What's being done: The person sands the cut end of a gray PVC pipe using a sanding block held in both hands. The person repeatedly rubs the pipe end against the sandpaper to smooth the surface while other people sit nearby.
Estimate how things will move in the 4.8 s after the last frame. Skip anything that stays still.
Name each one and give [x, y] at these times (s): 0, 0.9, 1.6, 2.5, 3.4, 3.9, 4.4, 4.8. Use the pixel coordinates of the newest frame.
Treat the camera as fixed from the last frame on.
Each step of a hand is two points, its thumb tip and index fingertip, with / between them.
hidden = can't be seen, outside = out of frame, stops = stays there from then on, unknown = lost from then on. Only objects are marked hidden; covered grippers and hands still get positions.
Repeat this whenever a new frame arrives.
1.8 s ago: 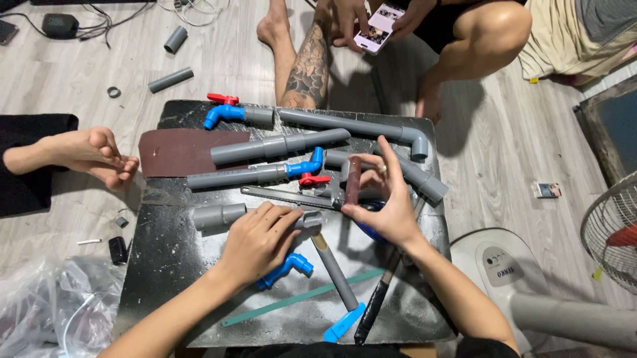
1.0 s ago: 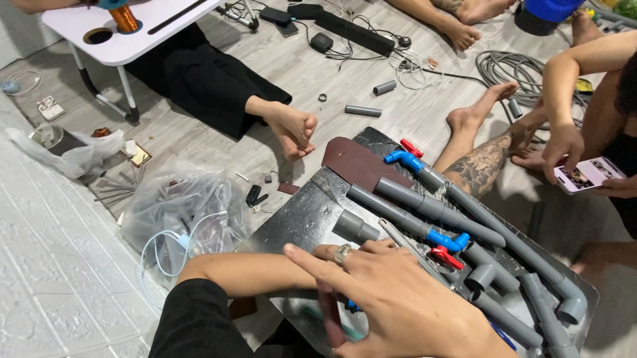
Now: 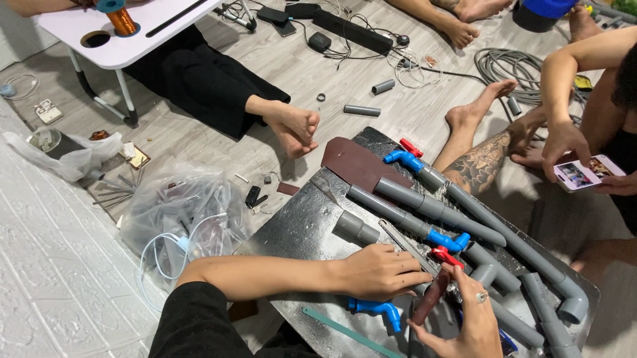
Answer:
short gray PVC pipe with angled cut end: [416, 284] [428, 287] [429, 283] [440, 282] [437, 290] [433, 291] [436, 299] [435, 270]
maroon sandpaper roll (sanding block): [431, 296] [444, 301] [449, 298] [492, 295] [443, 309] [453, 298] [472, 296] [483, 294]
left hand: [419, 293]/[429, 276] [431, 290]/[442, 280] [432, 291]/[439, 280] [438, 290]/[445, 275] [436, 292]/[444, 281] [435, 295]/[440, 284] [436, 303]/[444, 292] [434, 274]/[443, 260]
right hand: [412, 321]/[456, 264] [425, 324]/[461, 273] [426, 316]/[462, 266] [459, 311]/[535, 269] [416, 328]/[455, 275] [426, 320]/[470, 269] [444, 317]/[496, 269] [445, 308]/[523, 267]

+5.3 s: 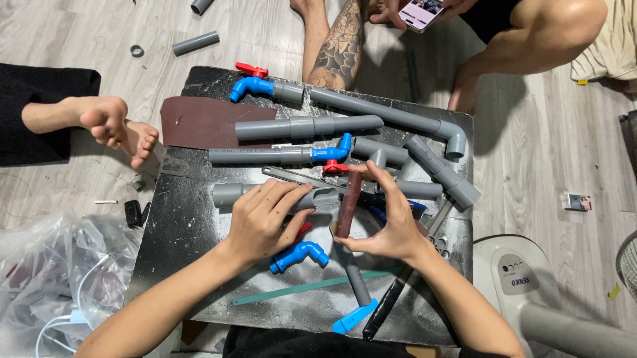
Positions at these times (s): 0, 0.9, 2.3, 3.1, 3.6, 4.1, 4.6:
short gray PVC pipe with angled cut end: [309, 200] [272, 179] [294, 186] [309, 202] [311, 209] [309, 198] [298, 199]
left hand: [310, 207]/[311, 186] [294, 190]/[295, 193] [287, 185]/[303, 167] [304, 206]/[315, 188] [303, 212]/[324, 199] [303, 207]/[320, 188] [289, 198]/[310, 184]
right hand: [335, 234]/[370, 160] [338, 229]/[379, 153] [341, 249]/[347, 185] [335, 223]/[356, 173] [328, 224]/[352, 187] [341, 229]/[365, 193] [353, 204]/[354, 199]

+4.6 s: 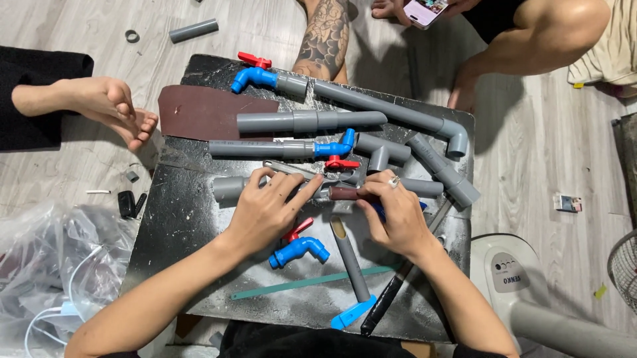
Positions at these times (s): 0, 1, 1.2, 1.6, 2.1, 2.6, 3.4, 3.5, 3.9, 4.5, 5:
short gray PVC pipe with angled cut end: [305, 193] [313, 190] [300, 178] [303, 182] [304, 187] [306, 190] [319, 193] [316, 190] [312, 186] [312, 190] [312, 193]
left hand: [295, 192]/[317, 178] [314, 199]/[324, 181] [299, 186]/[312, 173] [292, 181]/[312, 169] [300, 186]/[319, 176] [300, 191]/[320, 176] [313, 198]/[336, 182] [312, 198]/[330, 181] [315, 194]/[326, 175] [310, 192]/[326, 180] [318, 202]/[324, 181]
right hand: [360, 200]/[361, 194] [353, 196]/[349, 196] [372, 191]/[369, 192] [367, 194]/[361, 186] [355, 188]/[351, 185] [346, 196]/[354, 196] [346, 206]/[344, 194] [351, 207]/[349, 192] [358, 191]/[352, 182] [353, 197]/[350, 192] [357, 196]/[352, 195]

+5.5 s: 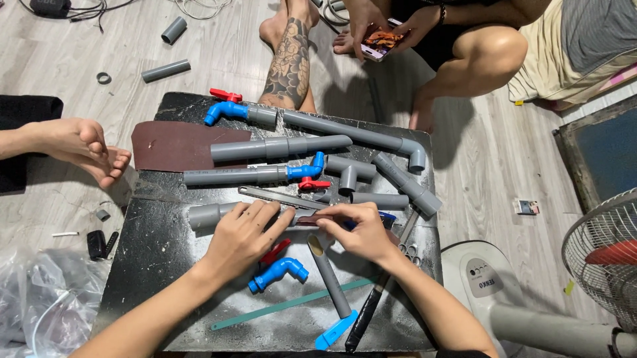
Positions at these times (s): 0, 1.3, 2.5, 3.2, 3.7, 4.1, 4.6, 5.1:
short gray PVC pipe with angled cut end: [283, 218] [282, 215] [281, 217] [277, 219] [273, 219] [277, 226] [268, 226] [271, 233]
left hand: [283, 222]/[293, 209] [280, 220]/[292, 204] [284, 227]/[288, 208] [286, 227]/[287, 208] [280, 222]/[283, 206] [283, 238]/[285, 212] [262, 222]/[275, 210] [268, 234]/[278, 218]
right hand: [319, 220]/[314, 214] [311, 230]/[315, 205] [316, 221]/[315, 213] [310, 223]/[306, 215] [326, 213]/[325, 202] [318, 224]/[320, 214] [330, 210]/[333, 201] [308, 225]/[311, 216]

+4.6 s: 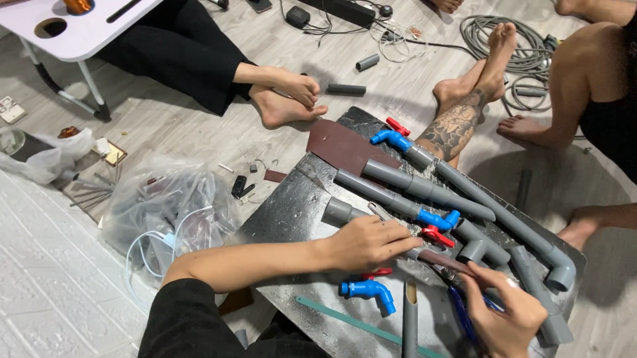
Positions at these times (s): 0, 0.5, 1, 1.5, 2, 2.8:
short gray PVC pipe with angled cut end: [406, 250] [406, 257] [406, 259] [413, 264] [412, 252] [413, 252]
maroon sandpaper roll (sanding block): [447, 263] [437, 267] [438, 268] [439, 274] [450, 268] [448, 268]
left hand: [403, 244]/[419, 240] [404, 256]/[419, 249] [402, 258]/[418, 249] [409, 273]/[429, 257] [409, 259]/[426, 248] [413, 257]/[426, 249]
right hand: [465, 270]/[473, 264] [437, 271]/[445, 265] [440, 271]/[449, 265] [441, 277]/[447, 269] [464, 273]/[465, 268] [461, 279]/[458, 274]

